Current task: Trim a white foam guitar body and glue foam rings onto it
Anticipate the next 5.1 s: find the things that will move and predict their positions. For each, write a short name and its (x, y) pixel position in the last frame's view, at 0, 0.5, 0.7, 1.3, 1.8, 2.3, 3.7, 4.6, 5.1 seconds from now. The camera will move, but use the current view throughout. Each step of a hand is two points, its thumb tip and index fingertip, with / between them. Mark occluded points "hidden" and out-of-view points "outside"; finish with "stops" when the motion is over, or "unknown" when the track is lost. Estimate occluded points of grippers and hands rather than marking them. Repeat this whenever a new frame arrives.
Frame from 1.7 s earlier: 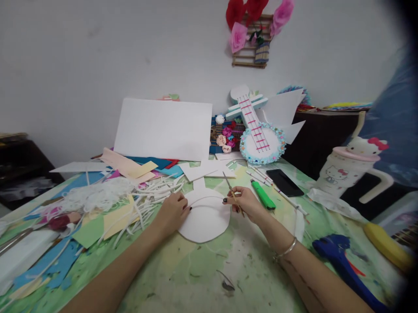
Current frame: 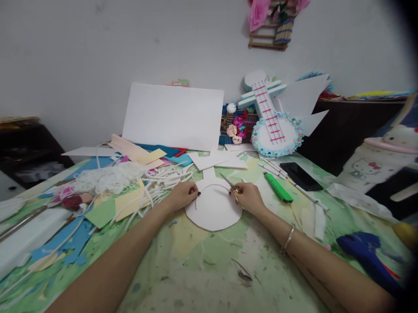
round white foam guitar body: (214, 206) (214, 206) (214, 206) (214, 206) (214, 206) (223, 218) (223, 222) stops
thin white foam strip: (212, 184) (212, 183) (212, 184) (212, 186) (212, 186) (221, 192) stops
gold-handled scissors: (233, 188) (234, 190) (234, 191) (236, 189) (239, 188) (243, 192) (266, 195) (277, 205) (277, 205)
blue hot glue gun: (366, 255) (366, 255) (366, 255) (366, 255) (366, 255) (366, 255) (366, 255) (404, 263) outside
left hand: (196, 193)/(196, 196) (197, 190)/(196, 193) (197, 190)/(196, 192) (198, 190)/(198, 192) (199, 191)/(200, 194) (205, 197)/(206, 200) (208, 199)/(222, 191) stops
right hand: (235, 193)/(230, 193) (234, 195)/(229, 192) (234, 195)/(229, 193) (236, 196)/(231, 194) (239, 197)/(234, 194) (242, 203)/(243, 202) (279, 211)/(274, 196) (402, 278)/(413, 281) outside

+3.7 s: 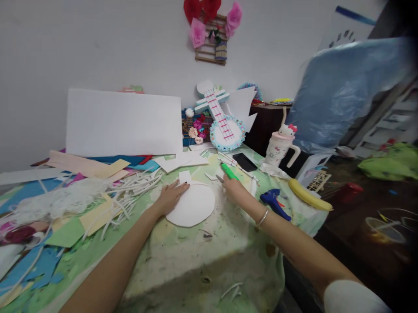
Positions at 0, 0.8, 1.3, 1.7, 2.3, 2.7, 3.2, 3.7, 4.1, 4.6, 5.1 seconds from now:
thin white foam strip: (191, 184) (190, 184) (190, 184) (189, 183) (180, 187) stops
gold-handled scissors: (221, 181) (229, 186) stops
blue hot glue gun: (273, 201) (285, 198) (338, 195) (268, 181) (206, 173) (198, 189) (195, 194) (193, 195) (194, 193) stops
left hand: (177, 194)/(189, 186) (177, 195)/(187, 186) (177, 194)/(187, 186) (177, 194)/(185, 186) (176, 190)/(181, 186) (177, 193)/(174, 196) (175, 195)/(174, 197) (175, 194)/(173, 197) (174, 194)/(172, 197) (175, 193)/(172, 197) (174, 194)/(176, 192)
right hand: (228, 189)/(225, 179) (285, 206)/(289, 206) (332, 201)/(328, 202) (268, 192)/(265, 193) (206, 179)/(207, 186) (197, 197)/(201, 201) (193, 202)/(198, 206) (190, 203)/(199, 208) (189, 201)/(200, 205) stops

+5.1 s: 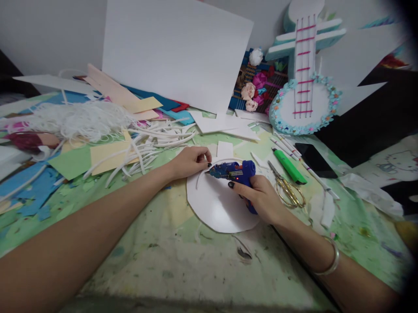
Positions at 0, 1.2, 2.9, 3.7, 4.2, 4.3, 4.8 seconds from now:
blue hot glue gun: (239, 173) (241, 169) (264, 156) (260, 159) stops
right hand: (231, 184)/(244, 197) (234, 179)/(245, 192) (255, 164)/(254, 171) (251, 174)/(246, 170) stops

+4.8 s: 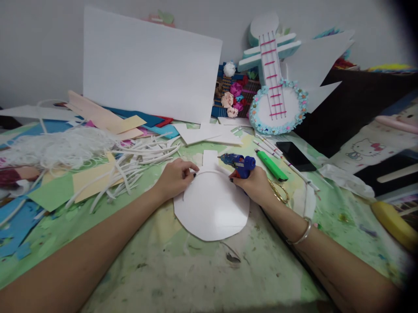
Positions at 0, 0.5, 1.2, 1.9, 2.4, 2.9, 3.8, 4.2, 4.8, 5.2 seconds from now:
left hand: (190, 175)/(198, 172) (191, 175)/(199, 174) (194, 174)/(202, 174) (187, 183)/(200, 174) (190, 182)/(201, 177) (187, 187)/(202, 182) (216, 188)/(216, 174) (220, 197)/(229, 188) (225, 218)/(236, 192) (225, 222)/(237, 190)

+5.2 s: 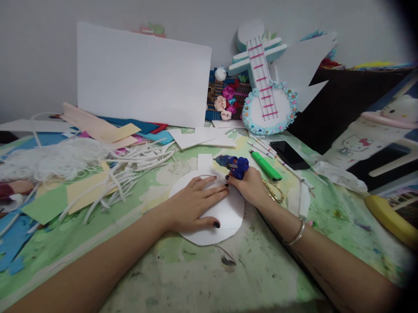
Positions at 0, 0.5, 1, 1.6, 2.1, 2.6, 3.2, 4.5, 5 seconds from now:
thin white foam strip: (206, 176) (205, 175) (203, 175) (195, 176) (195, 176) (196, 177) (200, 176) stops
blue hot glue gun: (236, 164) (234, 166) (235, 165) (223, 178) (222, 178) (224, 178) (231, 176) (236, 176) (242, 175)
left hand: (219, 225)/(230, 192) (187, 179)/(202, 173) stops
right hand: (231, 177)/(230, 177) (230, 180)/(228, 178) (230, 177)/(230, 178) (218, 187)/(222, 190) (216, 189)/(219, 189) (217, 191)/(218, 187) (225, 189)/(224, 185) (228, 185)/(231, 187) (232, 185)/(241, 189)

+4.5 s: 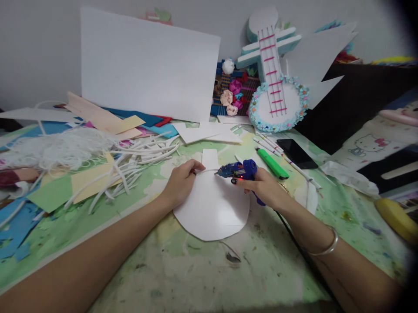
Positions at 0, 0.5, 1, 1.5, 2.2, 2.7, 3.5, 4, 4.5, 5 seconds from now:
blue hot glue gun: (243, 172) (249, 171) (255, 172) (261, 173) (248, 158) (241, 164) (239, 172) stops
left hand: (191, 176)/(204, 170) (191, 175)/(204, 170) (191, 176)/(204, 170) (191, 176)/(204, 169) (192, 175)/(204, 170) (192, 175)/(204, 170) (192, 174)/(205, 170) (193, 176)/(205, 172) (193, 175)/(206, 172) (224, 202)/(227, 188)
right hand: (235, 181)/(237, 184) (238, 182)/(247, 187) (245, 183)/(252, 187) (253, 185)/(259, 187) (240, 170)/(241, 164) (239, 174)/(239, 171) (240, 182)/(239, 180) stops

